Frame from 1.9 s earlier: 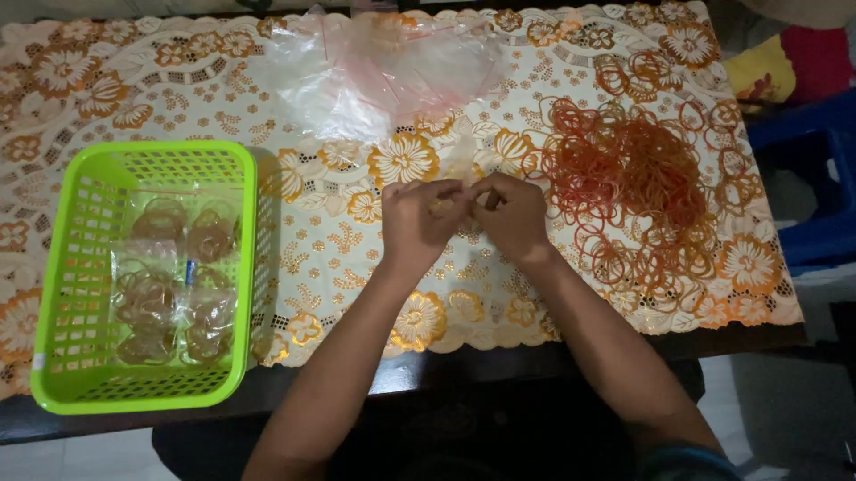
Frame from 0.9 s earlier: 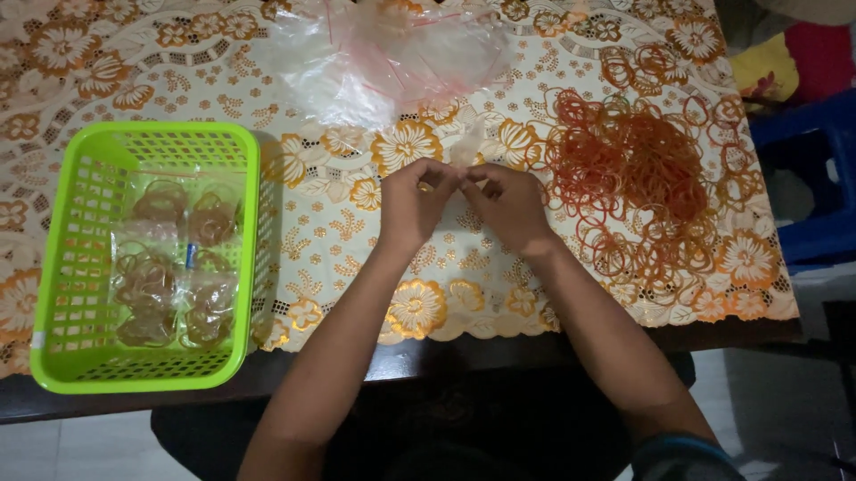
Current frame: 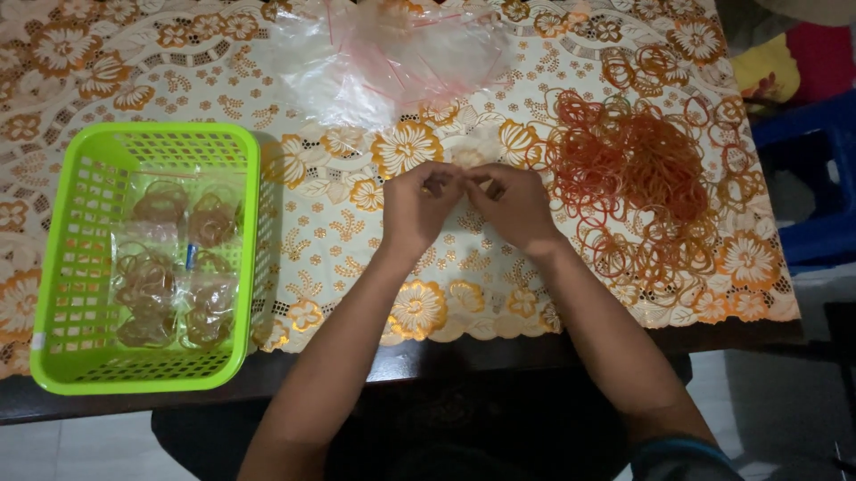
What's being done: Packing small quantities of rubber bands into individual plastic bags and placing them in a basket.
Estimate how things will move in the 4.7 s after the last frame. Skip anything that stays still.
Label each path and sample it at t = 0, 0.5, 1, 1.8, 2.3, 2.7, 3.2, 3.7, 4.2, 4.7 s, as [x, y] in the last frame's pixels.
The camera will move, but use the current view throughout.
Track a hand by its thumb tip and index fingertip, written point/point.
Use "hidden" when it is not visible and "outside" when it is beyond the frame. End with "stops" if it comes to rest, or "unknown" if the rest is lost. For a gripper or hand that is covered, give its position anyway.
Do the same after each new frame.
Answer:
left hand: [464, 181]/[460, 174] [460, 185]/[457, 182] [457, 182]/[450, 180] [446, 185]/[443, 183] [442, 181]/[437, 188] [450, 196]/[442, 190] [444, 185]/[431, 184] [449, 191]/[432, 202] [481, 192]/[449, 170] [480, 187]/[482, 153]
right hand: [466, 183]/[462, 177] [466, 189]/[467, 183] [470, 182]/[472, 179] [472, 184]/[477, 178] [482, 179]/[481, 169] [481, 188]/[472, 175] [484, 178]/[478, 163] [479, 181]/[488, 180] [488, 171]/[500, 173] [487, 171]/[494, 187]

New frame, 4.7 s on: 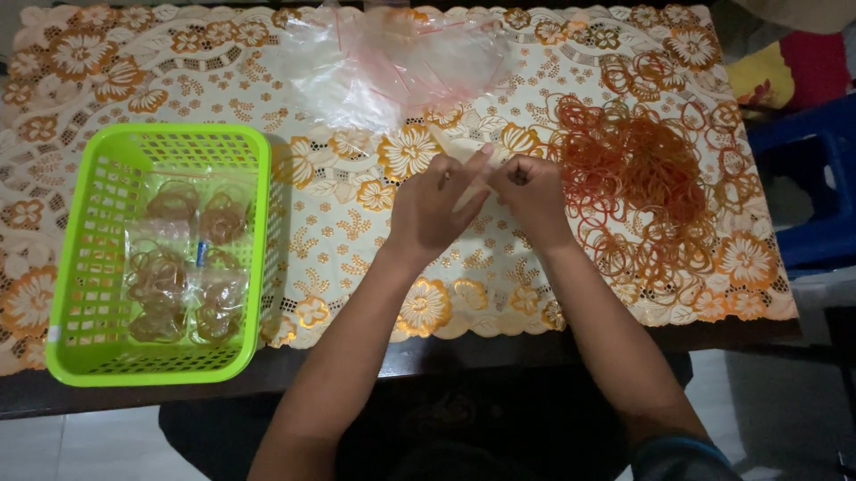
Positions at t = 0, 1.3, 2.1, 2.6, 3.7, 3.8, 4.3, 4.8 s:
small clear zip bag: [467, 166] [466, 168] [464, 180] [469, 189] [472, 207] [472, 207] [471, 206] [464, 204]
left hand: [484, 186]/[486, 153] [481, 190]/[487, 147] [489, 204]/[487, 156] [498, 213]/[464, 157] [460, 165]/[501, 184] [460, 163]/[501, 184] [459, 163]/[500, 183] [445, 153]/[502, 172]
right hand: [491, 172]/[497, 187] [473, 186]/[489, 182] [471, 184]/[481, 185] [560, 138]/[537, 132] [539, 200]/[537, 187] [544, 196]/[538, 190] [602, 142]/[598, 138] [522, 177]/[516, 163]

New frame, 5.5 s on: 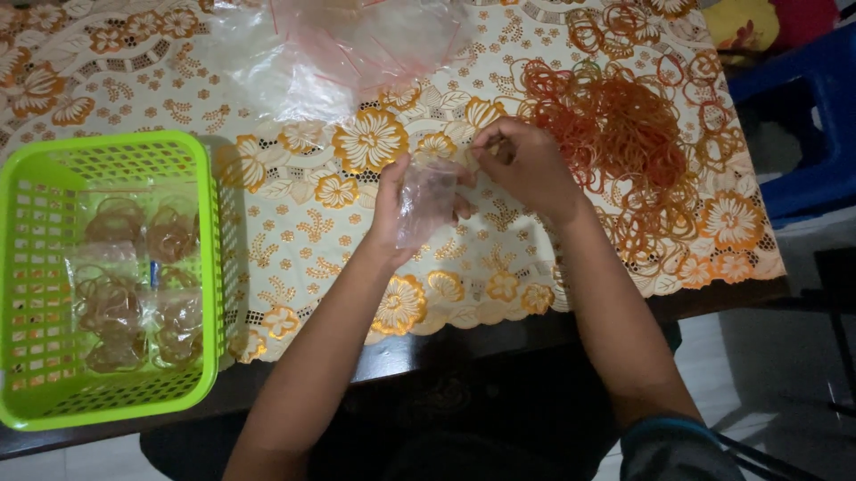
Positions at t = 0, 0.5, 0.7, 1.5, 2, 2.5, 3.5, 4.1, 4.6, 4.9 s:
small clear zip bag: [425, 203] [415, 201] [412, 200] [415, 196] [413, 194] [409, 193] [386, 204] [390, 199] [385, 194] [395, 200]
yellowish rubber band: hidden hidden hidden [506, 128] [469, 146] [452, 156] [461, 168] [450, 166] [462, 169] [447, 200]
left hand: [403, 152]/[463, 172] [391, 147]/[449, 166] [385, 148]/[447, 165] [396, 147]/[449, 164] [382, 144]/[447, 155] [375, 147]/[440, 157] [362, 146]/[432, 167] [361, 144]/[428, 166] [353, 143]/[422, 161] [368, 146]/[435, 171]
right hand: [479, 157]/[476, 149] [493, 158]/[482, 146] [481, 175]/[473, 167] [497, 113]/[498, 130] [469, 150]/[467, 150] [452, 161]/[452, 151] [495, 155]/[477, 125] [463, 171]/[461, 156] [494, 144]/[474, 137] [456, 209]/[454, 213]

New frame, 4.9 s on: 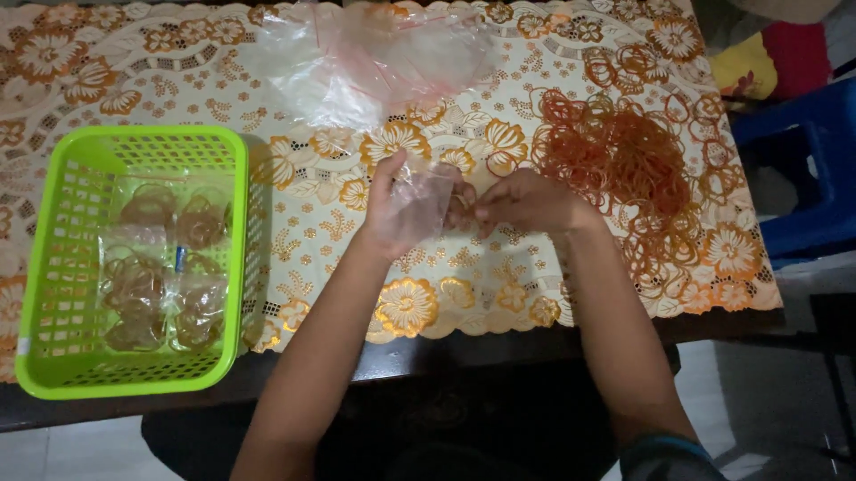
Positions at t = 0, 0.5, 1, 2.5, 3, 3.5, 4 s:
small clear zip bag: [420, 203] [438, 211] [457, 217] [455, 222] [460, 223] [470, 209] [466, 210]
yellowish rubber band: [468, 207] [503, 223] [479, 200] hidden hidden hidden hidden
left hand: [399, 151]/[459, 179] [439, 169]/[478, 205] [476, 186]/[490, 204] [479, 197]/[484, 226] [471, 193]/[487, 212] [456, 161]/[507, 191] [457, 161]/[505, 191]
right hand: [476, 216]/[473, 220] [521, 217]/[516, 220] [478, 191]/[471, 185] [488, 218]/[479, 223] [490, 233]/[481, 221] [567, 166]/[563, 157] [551, 191]/[537, 177]

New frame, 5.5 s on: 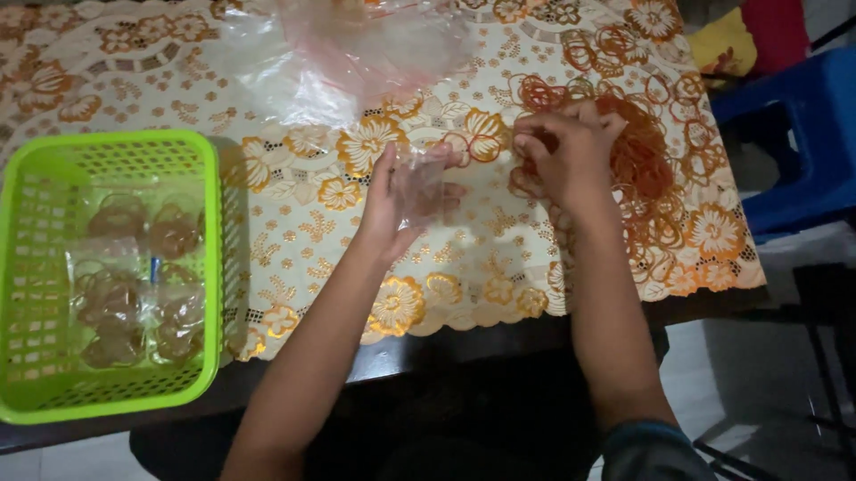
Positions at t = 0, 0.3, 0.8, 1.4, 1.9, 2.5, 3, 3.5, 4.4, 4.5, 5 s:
small clear zip bag: [419, 188] [414, 190] [421, 197] [413, 197] [429, 204] [448, 214] [441, 213] [446, 214] [445, 206] stops
amber rubber band: [522, 144] [474, 154] [459, 164] [450, 206] [494, 151] [466, 204] hidden hidden hidden hidden hidden
left hand: [388, 141]/[451, 148] [380, 142]/[448, 143] [397, 145]/[460, 161] [383, 149]/[455, 160] [419, 160]/[473, 184] [457, 180]/[476, 202] [451, 184]/[467, 214] [463, 176]/[477, 213] [451, 179]/[474, 204] stops
right hand: [519, 142]/[520, 129] [480, 164]/[478, 148] [466, 154]/[458, 141] [451, 211]/[448, 209] [499, 149]/[503, 153] [468, 177]/[474, 220] [476, 183]/[467, 208] [467, 189]/[462, 214] [480, 163]/[478, 194] [504, 128]/[504, 158] [506, 130]/[518, 132]

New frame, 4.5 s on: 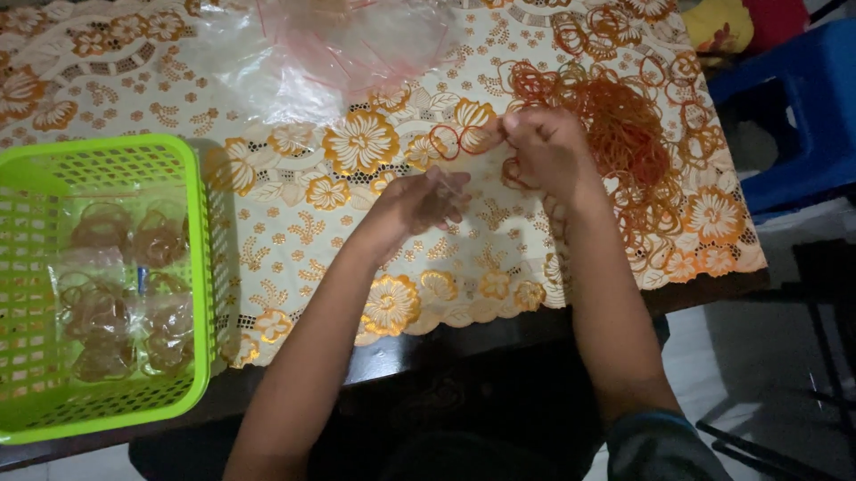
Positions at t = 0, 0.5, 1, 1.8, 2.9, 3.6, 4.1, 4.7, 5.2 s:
small clear zip bag: [433, 200] [438, 199] [437, 199] [415, 189] [389, 193] [418, 200] [433, 204] stops
amber rubber band: hidden hidden [528, 110] [458, 153] [446, 180] [467, 162] [454, 193] hidden hidden
left hand: [439, 167]/[468, 189] [435, 169]/[467, 194] [434, 165]/[467, 186] [390, 142]/[451, 153] [343, 141]/[422, 140] [431, 159]/[463, 173] [455, 178]/[477, 192] [454, 171]/[477, 188] [437, 175]/[463, 189]
right hand: [494, 117]/[496, 148] [498, 119]/[510, 120] [524, 106]/[524, 109] [458, 163]/[449, 158] [472, 157]/[450, 159] [479, 147]/[475, 153] [457, 185]/[438, 204] [477, 173]/[456, 185] [468, 168]/[455, 170]

